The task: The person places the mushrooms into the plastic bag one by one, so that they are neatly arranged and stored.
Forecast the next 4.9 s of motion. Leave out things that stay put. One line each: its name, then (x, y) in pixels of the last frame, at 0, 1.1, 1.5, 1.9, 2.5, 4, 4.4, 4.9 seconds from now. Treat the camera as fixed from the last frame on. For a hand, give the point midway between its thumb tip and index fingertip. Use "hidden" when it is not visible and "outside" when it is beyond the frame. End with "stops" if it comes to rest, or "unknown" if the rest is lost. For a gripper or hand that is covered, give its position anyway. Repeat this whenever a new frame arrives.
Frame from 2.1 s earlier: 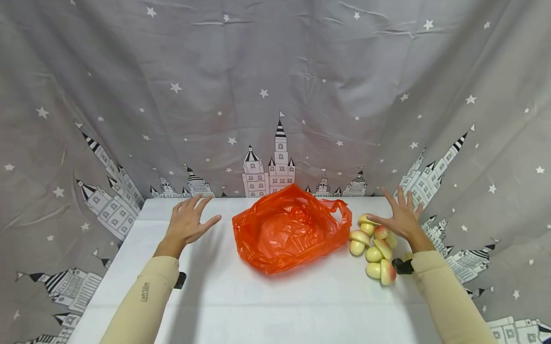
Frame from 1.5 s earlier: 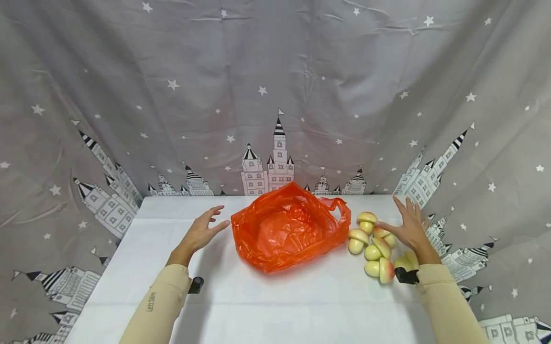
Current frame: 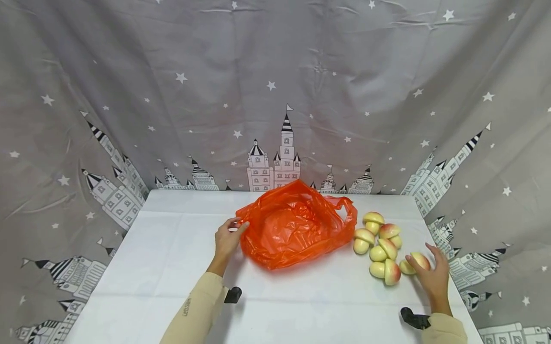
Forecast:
yellow toy mushroom with red-tipped cap: (414, 264) (415, 265) (416, 264) (420, 259) (416, 237) (363, 200) (345, 195) (318, 197)
right hand: (406, 251) (410, 258) (410, 259) (415, 253) (409, 230) (354, 195) (337, 189) (310, 192)

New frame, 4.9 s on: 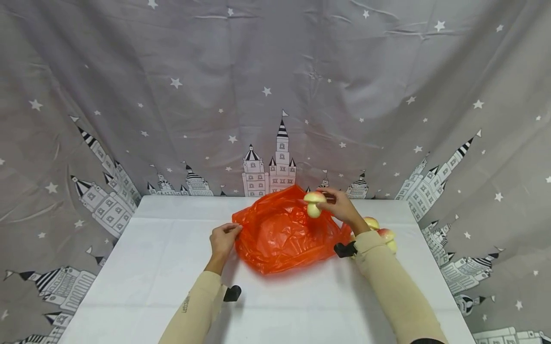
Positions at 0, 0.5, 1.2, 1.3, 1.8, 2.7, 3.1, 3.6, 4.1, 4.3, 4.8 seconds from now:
yellow toy mushroom with red-tipped cap: (314, 203) (298, 207) (279, 217) (277, 219) (270, 223) stops
right hand: (306, 197) (288, 201) (269, 210) (267, 212) (260, 216) (260, 217) (268, 211) (289, 206) (313, 204) (321, 205) (342, 209)

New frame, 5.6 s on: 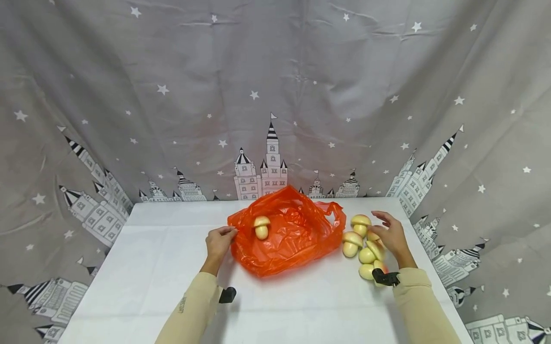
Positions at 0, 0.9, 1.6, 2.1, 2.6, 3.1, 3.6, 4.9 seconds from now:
yellow toy mushroom with red-tipped cap: (376, 235) (378, 237) (382, 240) (384, 241) (385, 241) (387, 235) (385, 222) (348, 209)
right hand: (359, 219) (363, 230) (373, 236) (375, 236) (376, 236) (378, 229) (377, 216) (340, 202)

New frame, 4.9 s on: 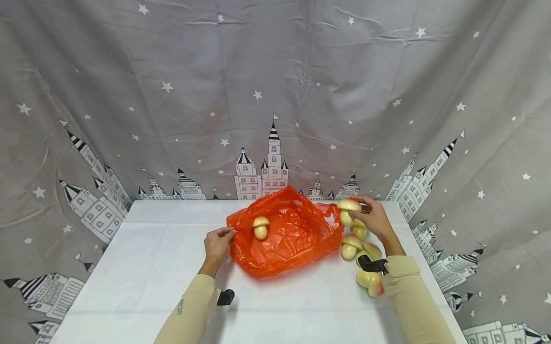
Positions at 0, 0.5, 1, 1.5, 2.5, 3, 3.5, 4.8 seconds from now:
yellow toy mushroom with red-tipped cap: (348, 211) (337, 209) (324, 209) (310, 211) (293, 216) (286, 218) (285, 222) (277, 223)
right hand: (340, 204) (328, 202) (314, 202) (301, 204) (282, 209) (277, 212) (275, 217) (265, 215)

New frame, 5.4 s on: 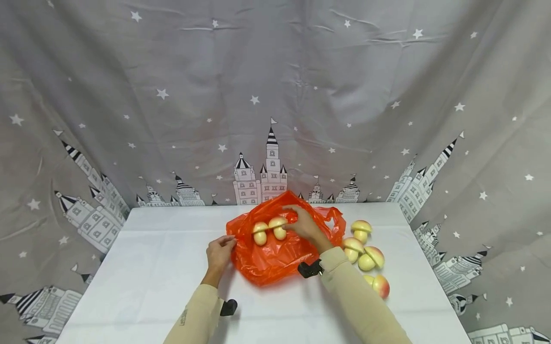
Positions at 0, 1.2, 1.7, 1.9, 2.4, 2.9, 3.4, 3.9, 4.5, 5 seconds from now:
yellow toy mushroom with red-tipped cap: (371, 259) (371, 259) (371, 259) (371, 259) (371, 259) (372, 259) (374, 258) (378, 243) (370, 228) (357, 222)
right hand: (272, 216) (318, 213) (344, 225) (351, 233) (357, 249) (361, 252) (364, 250) (370, 236) (362, 222) (350, 216)

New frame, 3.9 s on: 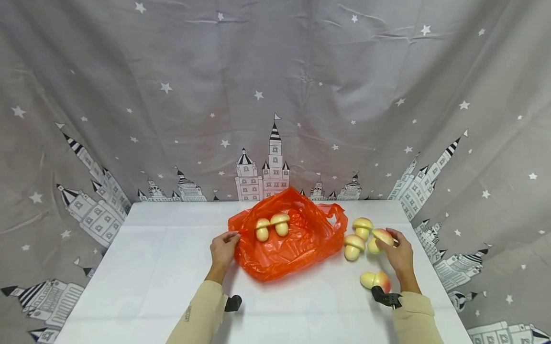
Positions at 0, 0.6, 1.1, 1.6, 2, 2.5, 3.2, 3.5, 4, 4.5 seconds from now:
yellow toy mushroom with red-tipped cap: (380, 241) (372, 226) (360, 219) (346, 215) (334, 215) (315, 216) (302, 216) stops
right hand: (372, 234) (365, 219) (352, 213) (338, 208) (325, 208) (306, 210) (291, 210) stops

